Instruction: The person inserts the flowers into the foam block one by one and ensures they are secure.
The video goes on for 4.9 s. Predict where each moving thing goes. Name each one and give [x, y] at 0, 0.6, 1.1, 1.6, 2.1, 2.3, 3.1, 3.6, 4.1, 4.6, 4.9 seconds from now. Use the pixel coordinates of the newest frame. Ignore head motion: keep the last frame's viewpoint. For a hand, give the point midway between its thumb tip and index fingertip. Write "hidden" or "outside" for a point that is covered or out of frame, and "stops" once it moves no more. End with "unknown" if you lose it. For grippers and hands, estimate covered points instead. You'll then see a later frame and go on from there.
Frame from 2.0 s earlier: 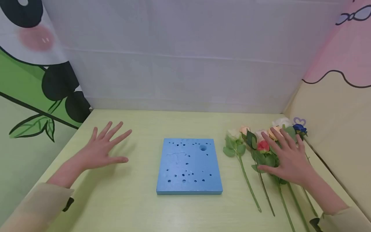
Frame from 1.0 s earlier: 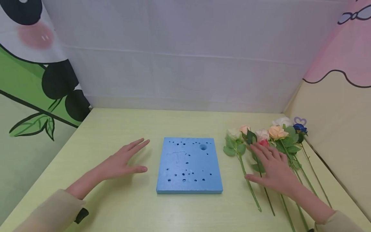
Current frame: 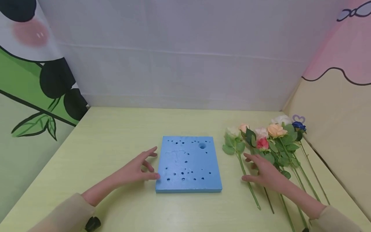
cream-white rose: [239, 155] [239, 155] [237, 153] [231, 139] [222, 117] [218, 108] [194, 97] [179, 95] [171, 98] [171, 99] [168, 101]
right hand: [237, 165] [235, 167] [234, 165] [227, 152] [218, 140] [214, 132] [189, 115] [173, 114] [166, 116] [166, 118] [164, 121]

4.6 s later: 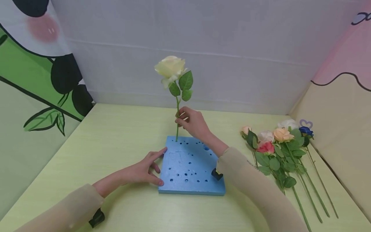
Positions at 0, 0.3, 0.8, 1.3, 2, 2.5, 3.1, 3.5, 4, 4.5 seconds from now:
cream-white rose: [177, 100] [175, 101] [172, 102] [174, 102] [174, 105] [175, 105] [177, 106] [178, 107] [171, 108] [173, 107]
right hand: [171, 118] [170, 121] [168, 123] [169, 123] [169, 125] [170, 124] [171, 125] [171, 126] [168, 127] [168, 127]

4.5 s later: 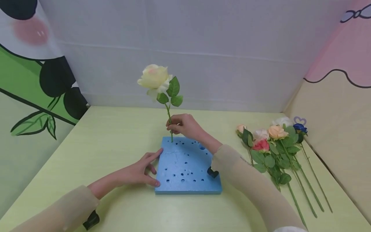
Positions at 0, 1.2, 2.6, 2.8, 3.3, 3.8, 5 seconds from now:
right hand: [163, 128] [163, 127] [167, 123] [174, 122] [196, 125] [209, 134] [241, 154]

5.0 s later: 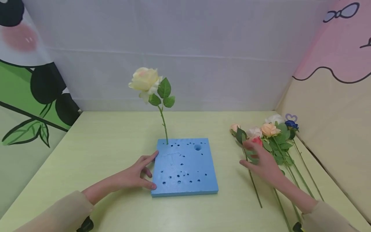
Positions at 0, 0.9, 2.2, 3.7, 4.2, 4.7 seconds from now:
peach rosebud with dark stem: [243, 148] [243, 148] [231, 130] [188, 99] [179, 94] [176, 93]
right hand: [236, 152] [239, 160] [227, 146] [185, 118] [175, 112] [171, 111]

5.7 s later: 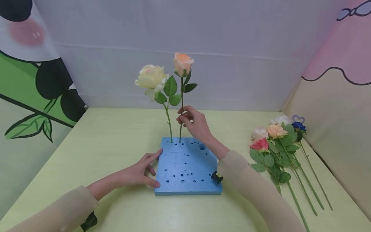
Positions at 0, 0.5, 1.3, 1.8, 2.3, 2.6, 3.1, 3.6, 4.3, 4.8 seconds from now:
right hand: [175, 115] [175, 118] [174, 121] stops

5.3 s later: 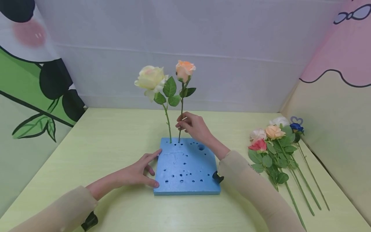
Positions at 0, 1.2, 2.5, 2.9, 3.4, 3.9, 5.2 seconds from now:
red-pink rose: [265, 162] [265, 162] [265, 162] [265, 162] [265, 162] [265, 162] [242, 150]
right hand: [174, 122] [179, 120] [234, 136] [250, 153] [264, 169] [266, 177] [239, 164]

